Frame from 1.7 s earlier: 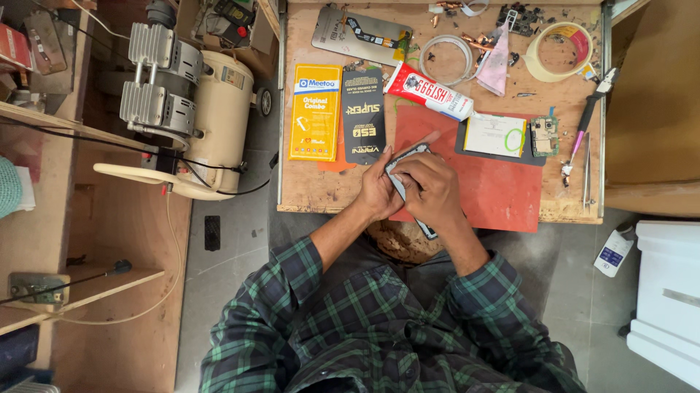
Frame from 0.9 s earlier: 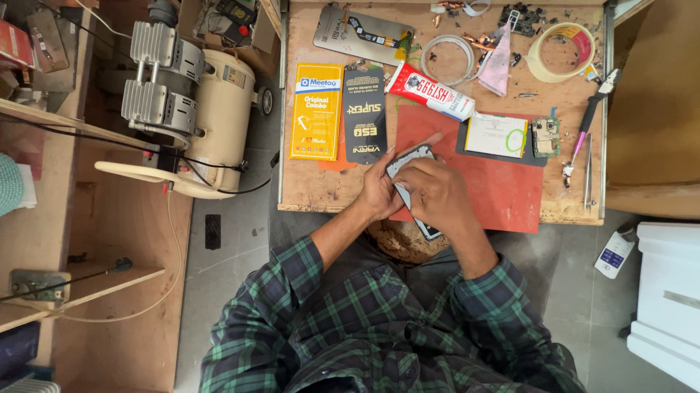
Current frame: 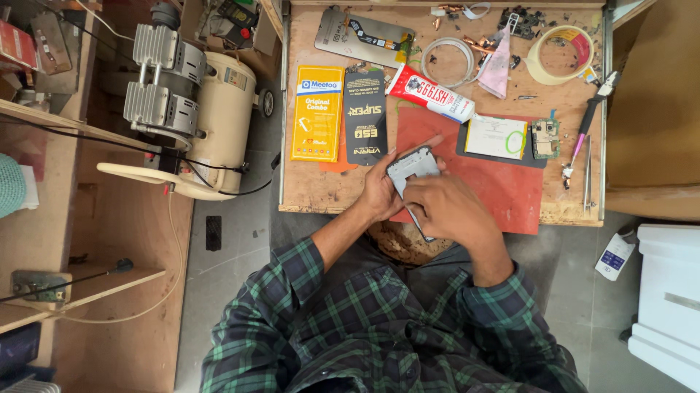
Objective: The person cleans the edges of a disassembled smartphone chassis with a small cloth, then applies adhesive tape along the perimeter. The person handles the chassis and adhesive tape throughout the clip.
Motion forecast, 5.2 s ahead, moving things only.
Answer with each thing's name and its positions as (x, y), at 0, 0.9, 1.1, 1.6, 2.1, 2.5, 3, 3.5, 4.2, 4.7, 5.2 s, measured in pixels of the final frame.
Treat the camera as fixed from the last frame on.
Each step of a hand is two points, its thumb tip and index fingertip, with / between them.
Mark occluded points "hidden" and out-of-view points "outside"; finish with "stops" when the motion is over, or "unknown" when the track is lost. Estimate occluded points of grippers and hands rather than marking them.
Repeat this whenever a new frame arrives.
small metal scraper blade: hidden (449, 153) (449, 153) (426, 170) (453, 155) (424, 170) (455, 154) (421, 172) (429, 171) (445, 159) (449, 154)
left hand: (395, 149)/(434, 142) (429, 187)/(435, 152) (427, 189)/(433, 151) (426, 189)/(436, 144) (431, 191)/(439, 136) (431, 184)/(437, 139) (432, 189)/(439, 143) (431, 176)/(441, 143) (435, 187)/(442, 141) stops
right hand: (415, 206)/(412, 205) (441, 148)/(441, 139) (444, 148)/(446, 140) (417, 164)/(419, 156) (444, 147)/(450, 140) (415, 163)/(420, 156) (442, 146)/(450, 144) (411, 167)/(416, 165) (420, 164)/(426, 161) (434, 152)/(440, 148) (440, 145)/(445, 144)

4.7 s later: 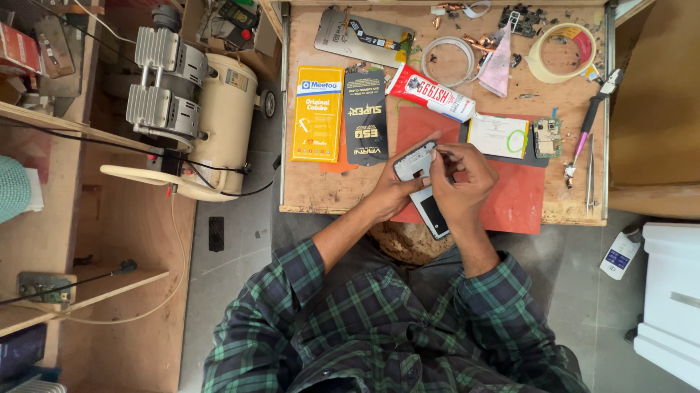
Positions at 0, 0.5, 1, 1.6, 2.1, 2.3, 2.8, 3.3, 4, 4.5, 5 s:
small metal scraper blade: (446, 158) (450, 154) (451, 154) (444, 158) (443, 158) (446, 157) (450, 158) (445, 158) (437, 166) (452, 157) (460, 149)
right hand: (435, 151)/(441, 148) (441, 145)/(447, 143) (442, 145)/(447, 144) (432, 146)/(438, 144) (432, 144)/(439, 147) (437, 145)/(443, 146) (441, 147)/(449, 149) (434, 150)/(440, 148) (424, 156)/(432, 155) (441, 145)/(446, 145) (446, 140)/(452, 140)

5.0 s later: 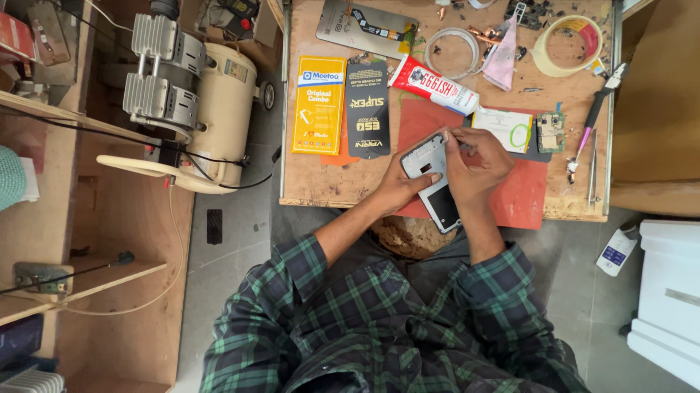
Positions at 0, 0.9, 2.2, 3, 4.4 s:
smartphone chassis: (434, 182) (434, 182) (443, 168) (462, 163) (468, 175)
small metal scraper blade: (462, 143) (457, 146) (495, 153) (515, 136) (550, 125)
left hand: (439, 178)/(445, 141) (440, 177)/(445, 150) (437, 177)/(418, 138) (426, 200)/(422, 146) (408, 188)/(429, 167)
right hand: (448, 134)/(454, 134) (444, 133)/(451, 139) (475, 158)/(484, 151) (495, 137)/(507, 128) (540, 121)/(543, 108)

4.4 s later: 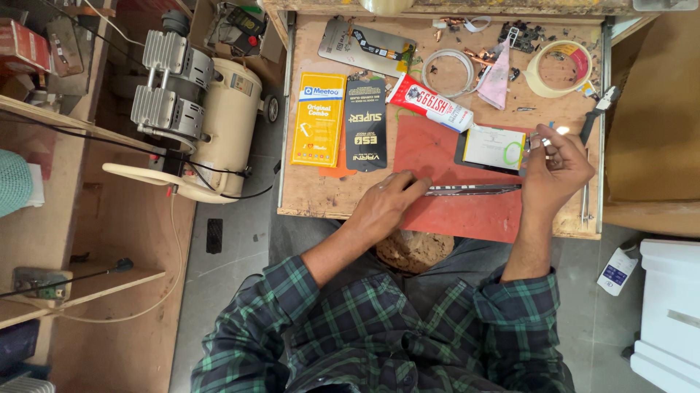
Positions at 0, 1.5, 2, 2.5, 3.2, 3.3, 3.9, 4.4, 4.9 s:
smartphone chassis: (465, 190) (450, 172) stops
left hand: (405, 201)/(426, 181) (404, 172)/(398, 164) (403, 171)/(396, 166) stops
right hand: (535, 139)/(539, 126) (482, 172)/(491, 164) (481, 172)/(489, 165) (483, 172)/(491, 164) stops

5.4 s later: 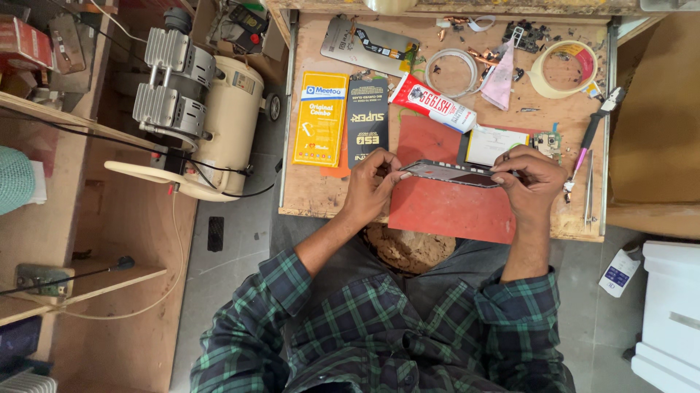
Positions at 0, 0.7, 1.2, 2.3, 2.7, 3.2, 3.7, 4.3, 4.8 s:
smartphone chassis: (452, 174) (451, 174) (450, 173) (451, 174) (457, 185) (462, 189) (485, 191) (499, 183) (501, 182)
left hand: (405, 172)/(396, 168) (403, 174)/(395, 168) (403, 172)/(399, 163) (401, 171)/(395, 151) (386, 205)/(396, 194) (387, 217)/(397, 201) (389, 222)/(394, 207) (403, 205)/(401, 190) (398, 205)/(401, 188)
right hand: (490, 175)/(497, 166) (489, 176)/(497, 166) (489, 179)/(496, 166) (483, 186)/(495, 173) (482, 188)/(496, 192) (492, 191)/(501, 195) (518, 204)/(518, 213) (526, 195)/(526, 207) (527, 192)/(526, 205)

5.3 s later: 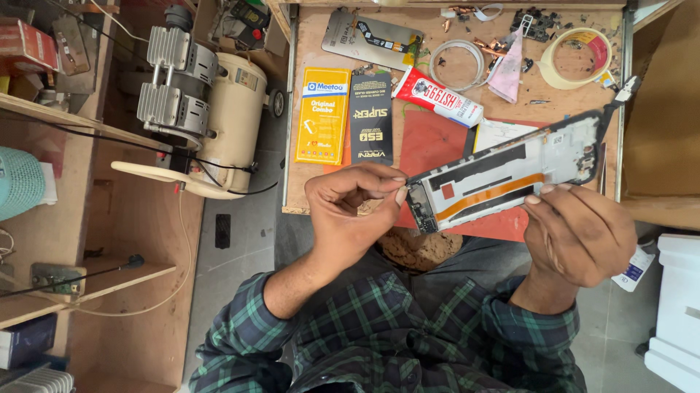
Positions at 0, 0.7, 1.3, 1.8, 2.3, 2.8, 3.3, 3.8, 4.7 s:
smartphone chassis: (503, 175) (494, 173) (482, 183) (476, 203) (444, 209) (442, 204) (440, 188) (453, 181) (447, 184)
left hand: (400, 195)/(397, 185) (398, 188)/(392, 169) (404, 190)/(405, 173) (412, 210)/(408, 191) (394, 219)/(385, 193) (395, 211)/(385, 193) (393, 184)/(385, 172) (401, 180)/(398, 168) (411, 190)/(439, 147)
right hand: (530, 187)/(529, 201) (521, 181)/(521, 198) (512, 185)/(532, 195) (522, 190)/(541, 193) (487, 210)/(495, 197) (485, 206)/(490, 191) (479, 198)/(491, 186) (491, 179)/(505, 176) (485, 173)/(479, 166)

